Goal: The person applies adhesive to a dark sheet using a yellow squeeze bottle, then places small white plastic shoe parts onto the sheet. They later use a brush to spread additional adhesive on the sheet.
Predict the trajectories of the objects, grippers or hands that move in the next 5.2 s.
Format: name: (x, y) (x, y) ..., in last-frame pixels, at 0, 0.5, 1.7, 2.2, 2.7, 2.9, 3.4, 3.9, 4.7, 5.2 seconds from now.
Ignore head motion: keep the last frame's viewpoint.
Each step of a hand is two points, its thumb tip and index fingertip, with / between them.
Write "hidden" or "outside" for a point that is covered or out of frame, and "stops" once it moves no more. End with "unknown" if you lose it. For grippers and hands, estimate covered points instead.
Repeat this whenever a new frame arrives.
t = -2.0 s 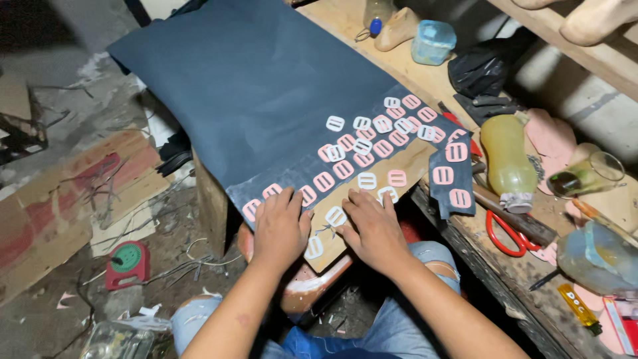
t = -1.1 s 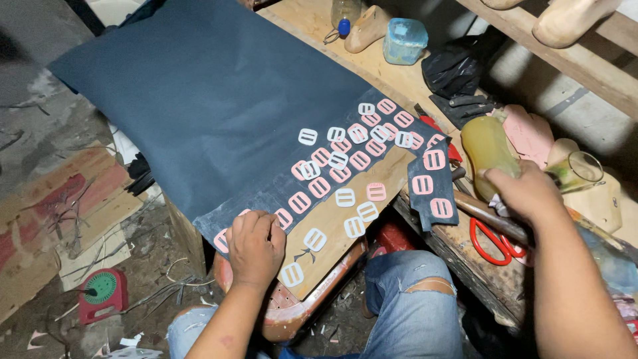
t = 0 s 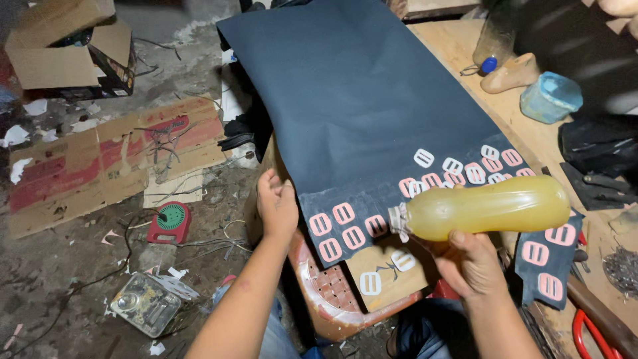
yellow squeeze bottle: (483, 208) (432, 149) (432, 124) (401, 122) (422, 120) (401, 123) (402, 122) (396, 125) (424, 103) (455, 125)
long wooden plank: (261, 189) (253, 181) (113, 286) (152, 294) (165, 279) stops
left hand: (292, 184)/(274, 169) (297, 169)/(274, 125) (41, 324)/(32, 318) (110, 356)/outside (266, 254)/(263, 240) (355, 231)/(352, 207) (374, 222)/(372, 198) (375, 220)/(372, 197) (376, 226)/(375, 200) (381, 231)/(379, 204)
right hand: (455, 232)/(444, 196) (394, 170)/(400, 162) (395, 142)/(412, 127) (372, 149)/(388, 130) (388, 136)/(399, 130) (374, 150)/(383, 137) (371, 149)/(382, 136) (365, 159)/(377, 140) (385, 140)/(396, 117) (413, 151)/(421, 135)

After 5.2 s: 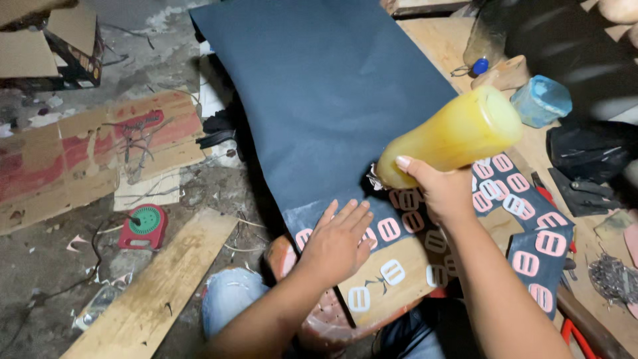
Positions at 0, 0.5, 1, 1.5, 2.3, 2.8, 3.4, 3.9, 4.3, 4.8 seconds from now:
yellow squeeze bottle: (449, 139) (475, 179) (466, 164) (432, 102) (423, 132) (375, 154) (360, 166) (536, 147) (569, 161) (491, 137)
white plastic buckle piece: hidden hidden hidden hidden hidden (412, 168) (412, 168) (412, 168) (425, 173) (418, 175)
left hand: (371, 244)/(368, 215) (375, 269)/(374, 259) (286, 221)/(273, 204) (416, 140)/(422, 115) (365, 154)/(353, 124) (295, 209)/(284, 199) (300, 212)/(293, 202) (340, 203)/(330, 181) (437, 198)/(421, 169) (436, 230)/(425, 191)
right hand: (404, 163)/(411, 146) (485, 169)/(460, 156) (467, 157)/(452, 149) (393, 147)/(402, 121) (381, 164)/(391, 142) (339, 193)/(346, 166) (328, 203)/(336, 170) (506, 136)/(495, 129) (534, 153)/(522, 144) (437, 158)/(444, 145)

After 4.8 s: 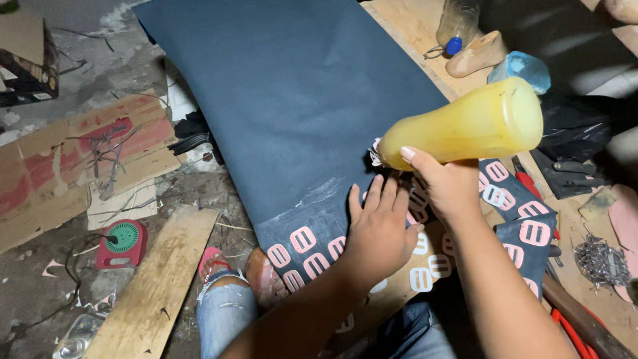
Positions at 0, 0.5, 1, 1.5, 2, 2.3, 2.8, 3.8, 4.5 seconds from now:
yellow squeeze bottle: (464, 126) (550, 134) (505, 145) (381, 143) (403, 129) (411, 129) (413, 120) (433, 102) (466, 101)
white plastic buckle piece: (393, 169) (386, 173) (397, 191) (408, 210) (420, 230) stops
left hand: (415, 226)/(401, 186) (385, 181)/(389, 156) (428, 248)/(430, 226) (351, 228)/(350, 212) (351, 237)/(348, 227) (353, 236)/(347, 229) (354, 238)/(347, 230) (352, 243)/(348, 234) (349, 237)/(345, 217)
right hand: (409, 152)/(416, 137) (479, 144)/(488, 131) (444, 170)/(448, 157) (345, 177)/(355, 168) (374, 159)/(383, 139) (371, 161)/(376, 149) (379, 152)/(389, 131) (398, 135)/(405, 120) (426, 128)/(442, 106)

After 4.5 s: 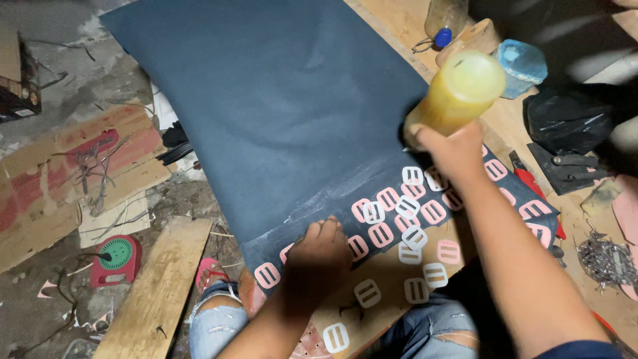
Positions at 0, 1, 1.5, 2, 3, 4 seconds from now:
yellow squeeze bottle: (457, 98) (506, 64) (356, 131) (407, 107) (411, 102) (510, 63)
right hand: (416, 128)/(432, 104) (454, 92)/(475, 70) (330, 167)/(336, 138) (375, 132)/(376, 120) (374, 126)/(395, 102) (453, 94)/(464, 75)

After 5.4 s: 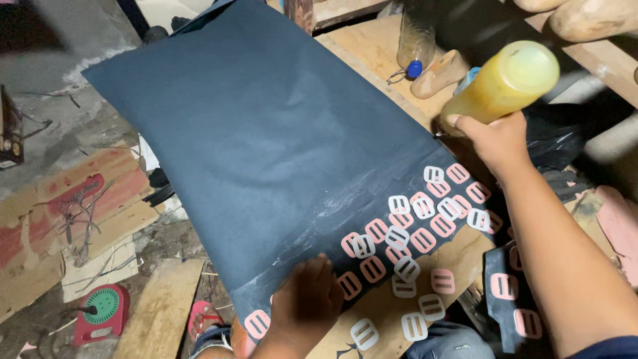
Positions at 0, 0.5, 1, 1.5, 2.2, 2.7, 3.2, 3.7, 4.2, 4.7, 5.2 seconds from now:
yellow squeeze bottle: (501, 86) (459, 93) (470, 90) (474, 93) (451, 102) (427, 123) (474, 120) (483, 93) (453, 95) (441, 119) (390, 152)
right hand: (453, 118)/(465, 99) (425, 124)/(433, 107) (436, 122)/(443, 106) (440, 126)/(449, 108) (418, 136)/(428, 115) (400, 155)/(408, 130) (426, 144)/(439, 126) (442, 122)/(458, 100) (419, 126)/(430, 105) (401, 158)/(407, 140) (368, 186)/(373, 155)

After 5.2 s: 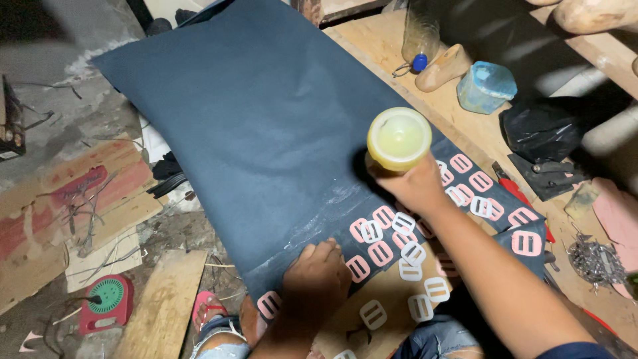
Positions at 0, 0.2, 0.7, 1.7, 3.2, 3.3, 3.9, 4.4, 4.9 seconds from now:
yellow squeeze bottle: (398, 143) (413, 123) (454, 91) (403, 123) (429, 138) (388, 168) (398, 148) (464, 148) (423, 191)
left hand: (339, 261)/(339, 249) (338, 261)/(338, 248) (339, 263)/(338, 249) (338, 270)/(338, 257) (343, 266)/(339, 250) (341, 265)/(337, 250) (344, 264)/(340, 249) (342, 267)/(339, 241) (298, 255)/(281, 241)
right hand: (375, 175)/(381, 145) (386, 149)/(397, 126) (413, 124)/(429, 102) (382, 159)/(388, 127) (389, 176)/(395, 151) (359, 205)/(363, 174) (365, 195)/(363, 171) (417, 169)/(420, 153) (384, 210)/(386, 197)

